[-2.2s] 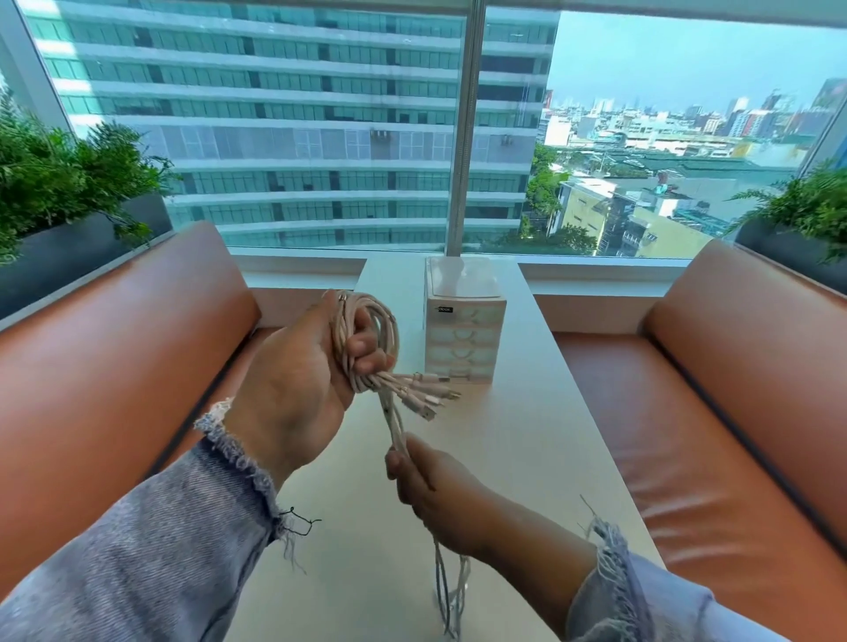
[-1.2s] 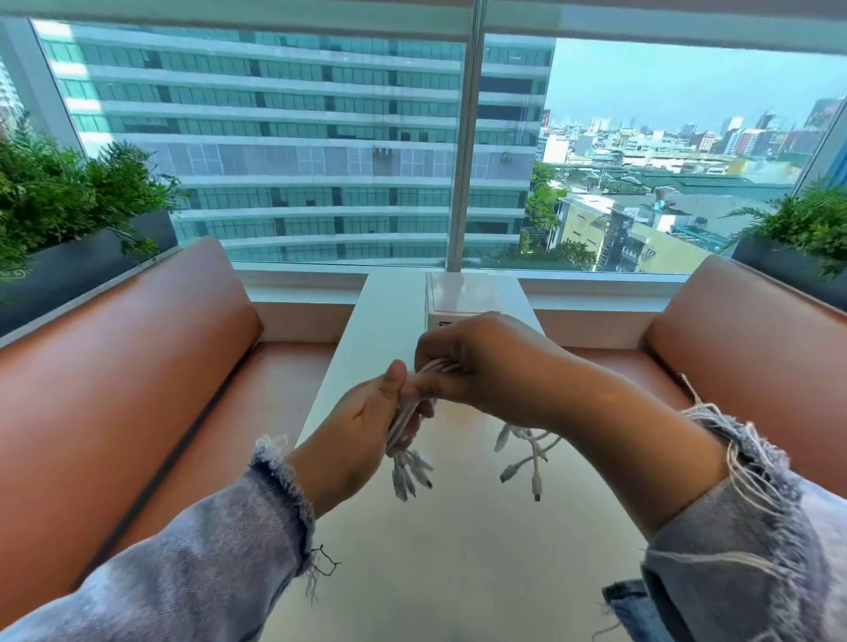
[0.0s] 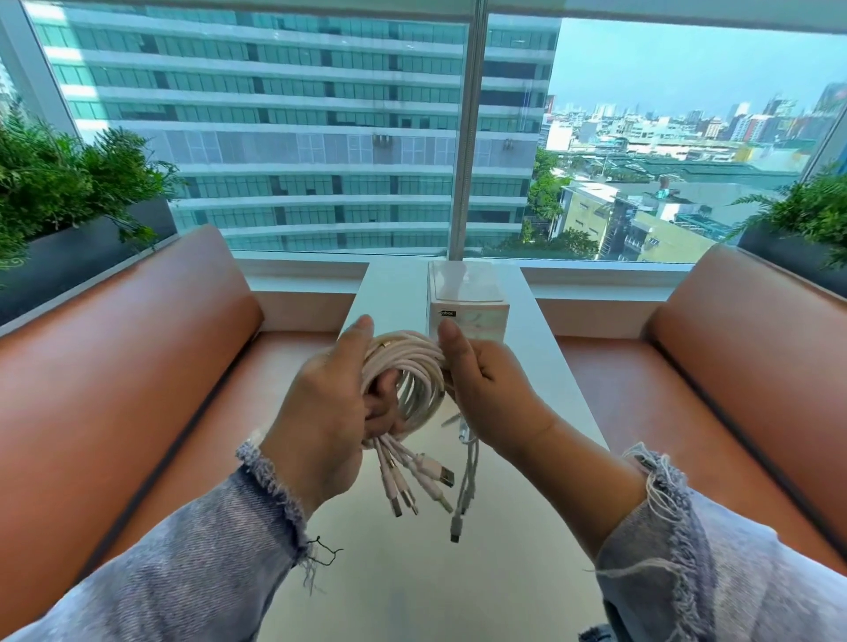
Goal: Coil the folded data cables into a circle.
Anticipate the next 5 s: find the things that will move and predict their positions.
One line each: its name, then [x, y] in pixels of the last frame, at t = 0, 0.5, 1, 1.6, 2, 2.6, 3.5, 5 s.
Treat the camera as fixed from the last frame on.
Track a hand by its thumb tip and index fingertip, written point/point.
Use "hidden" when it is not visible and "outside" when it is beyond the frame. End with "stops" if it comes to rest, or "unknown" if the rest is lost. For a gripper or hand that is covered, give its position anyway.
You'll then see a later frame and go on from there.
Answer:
bundle of white data cables: [408, 390] [395, 388] [373, 366] [374, 365] [401, 409] [392, 413] [375, 388] [413, 403]
left hand: [367, 315]/[381, 384] [348, 305]/[372, 383] [289, 269]/[336, 348] [321, 278]/[334, 349] [381, 325]/[390, 378] [398, 317]/[384, 394] [362, 294]/[348, 354] [411, 339]/[394, 376]
right hand: [438, 319]/[465, 382] [444, 345]/[462, 407] [414, 395]/[421, 442] [407, 415]/[410, 424] [381, 383]/[394, 378] [376, 393]/[407, 390] [457, 395]/[476, 408] [458, 393]/[456, 406]

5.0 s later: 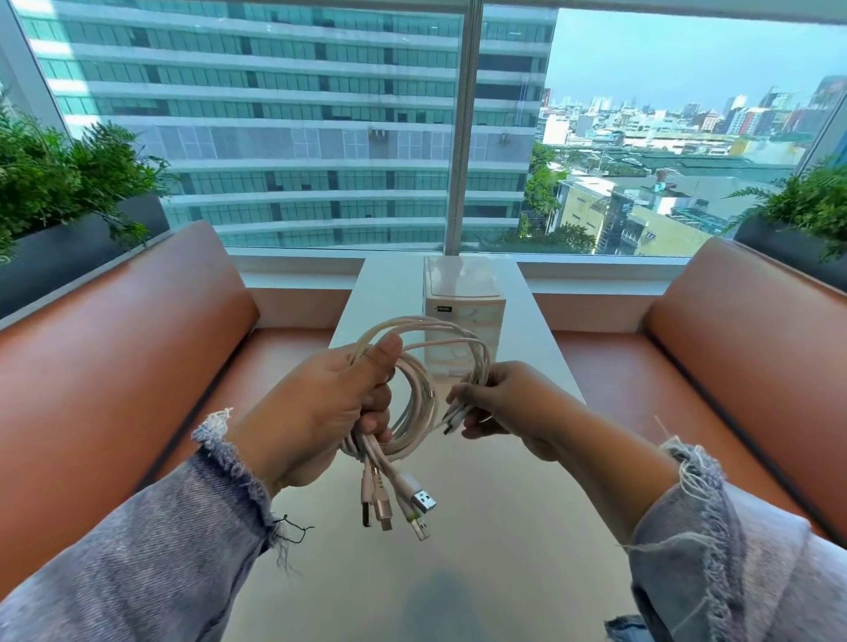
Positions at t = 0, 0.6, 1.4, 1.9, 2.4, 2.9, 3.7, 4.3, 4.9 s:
bundle of white data cables: [408, 400] [387, 365] [357, 343] [380, 361] [392, 378] [387, 390] [374, 394] [376, 398] [401, 409]
left hand: [404, 335]/[387, 374] [356, 288]/[372, 323] [381, 315]/[369, 315] [401, 394]/[385, 337] [416, 412]/[409, 363] [415, 382]/[417, 365] [388, 336]/[385, 358] [360, 333]/[379, 358] [386, 347]/[413, 368]
right hand: [454, 389]/[452, 403] [440, 422]/[446, 445] [360, 416]/[376, 442] [378, 396]/[394, 426] [398, 389]/[421, 414] [400, 392]/[403, 395] [396, 409]/[396, 393] [441, 313]/[424, 327] [398, 404]/[392, 413]

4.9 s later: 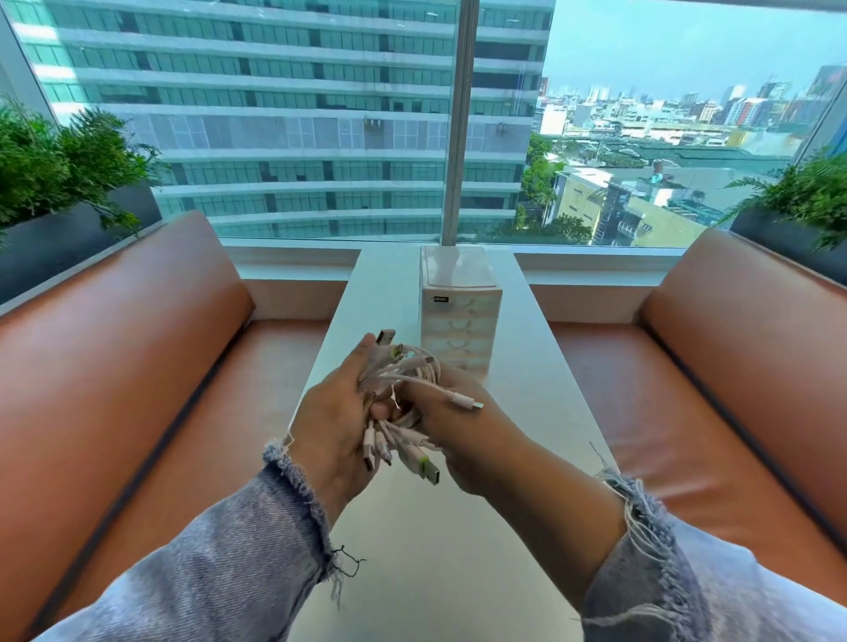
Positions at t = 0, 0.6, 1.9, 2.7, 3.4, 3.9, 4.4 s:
bundle of white data cables: [397, 397] [398, 413] [382, 442] [393, 462] [392, 447] [401, 441] [393, 434]
left hand: [382, 336]/[409, 356] [359, 330]/[397, 357] [409, 393]/[360, 426] [393, 388]/[357, 455] [379, 403]/[356, 455] [389, 406]/[357, 439] [398, 408]/[391, 412]
right hand: [394, 392]/[388, 402] [401, 400]/[392, 406] [403, 418]/[398, 428] [407, 424]/[395, 430] [403, 443]/[382, 423] [395, 425]/[374, 412] [398, 417]/[371, 398]

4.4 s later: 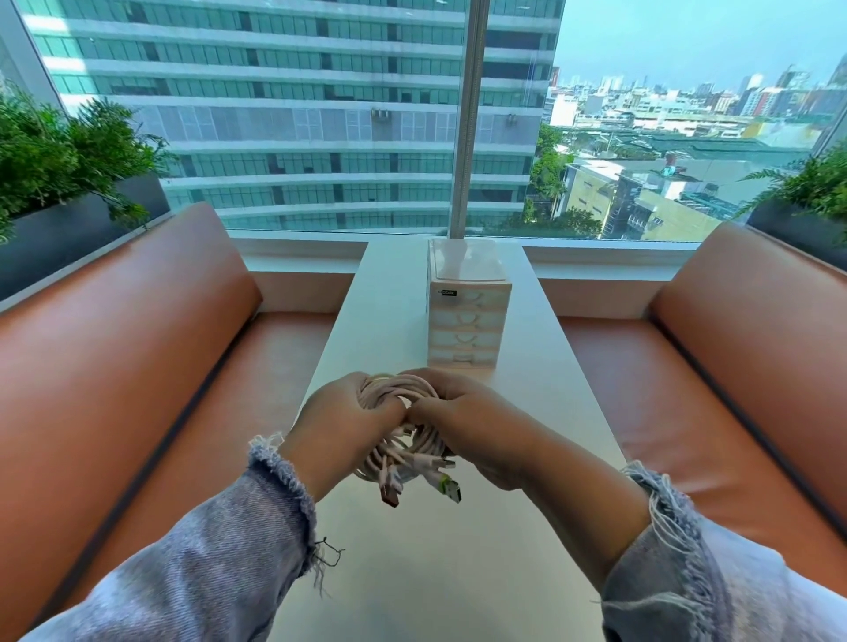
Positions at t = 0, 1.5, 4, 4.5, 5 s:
bundle of white data cables: [401, 430] [377, 407] [432, 367] [449, 429] [440, 420]
left hand: [406, 404]/[399, 408] [401, 404]/[405, 409] [436, 380]/[447, 366] [457, 399]/[455, 411] [428, 364]/[463, 372]
right hand: [406, 413]/[379, 393] [387, 409]/[366, 401] unknown

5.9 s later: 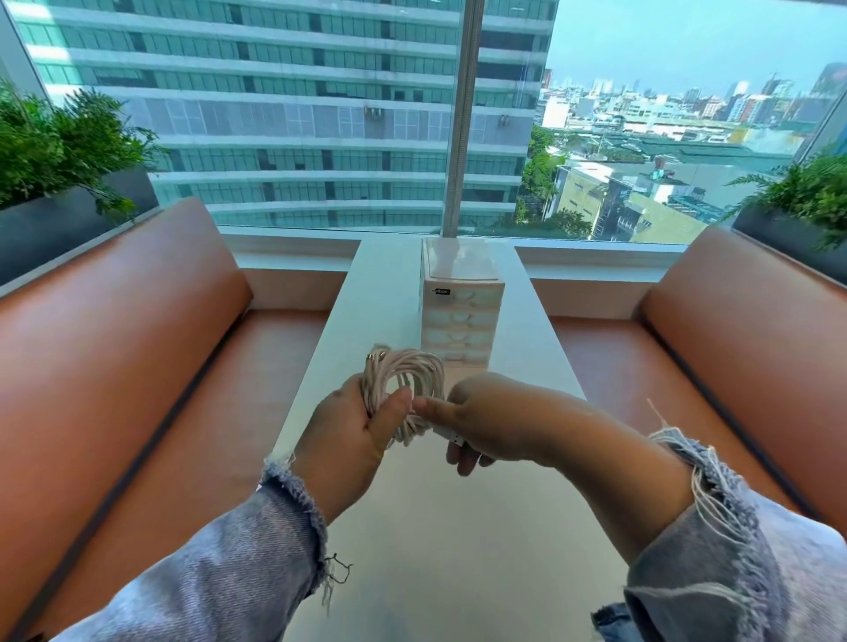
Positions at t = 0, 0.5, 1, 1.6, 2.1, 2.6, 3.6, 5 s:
bundle of white data cables: [404, 390] [381, 365] [374, 346] [371, 337] [349, 352] [417, 409] [436, 424] [418, 412]
left hand: [406, 386]/[396, 396] [401, 363]/[384, 368] [389, 357]/[392, 403] [381, 327]/[419, 350] [397, 375]/[391, 377] [453, 454]/[456, 423] [457, 459]/[444, 457] [437, 431]/[434, 436]
right hand: [407, 395]/[441, 445] [401, 379]/[409, 417] [419, 352]/[398, 371] [398, 372]/[413, 382] [404, 447]/[389, 413] [381, 341]/[403, 373] [386, 369]/[408, 386] [434, 337]/[411, 391]

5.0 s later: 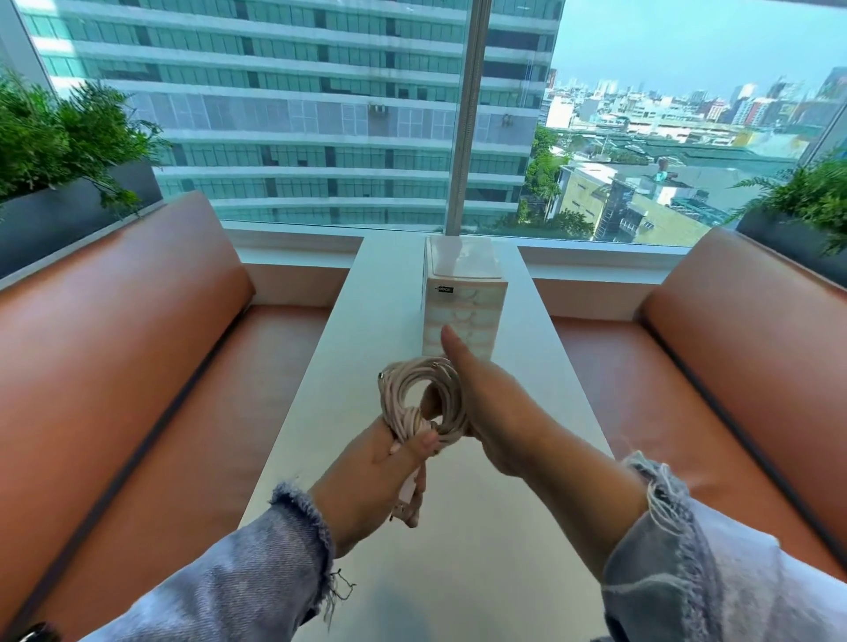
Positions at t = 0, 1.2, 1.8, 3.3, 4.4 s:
bundle of white data cables: [422, 408] [446, 439] [453, 483] [460, 409] [452, 412]
left hand: [441, 427]/[438, 432] [455, 488]/[446, 488] [448, 507]/[448, 482] [464, 440]/[453, 439] [482, 455]/[441, 459]
right hand: [438, 334]/[415, 387] [478, 360]/[441, 399] [424, 404]/[446, 445] [499, 335]/[456, 369] [489, 348]/[471, 390]

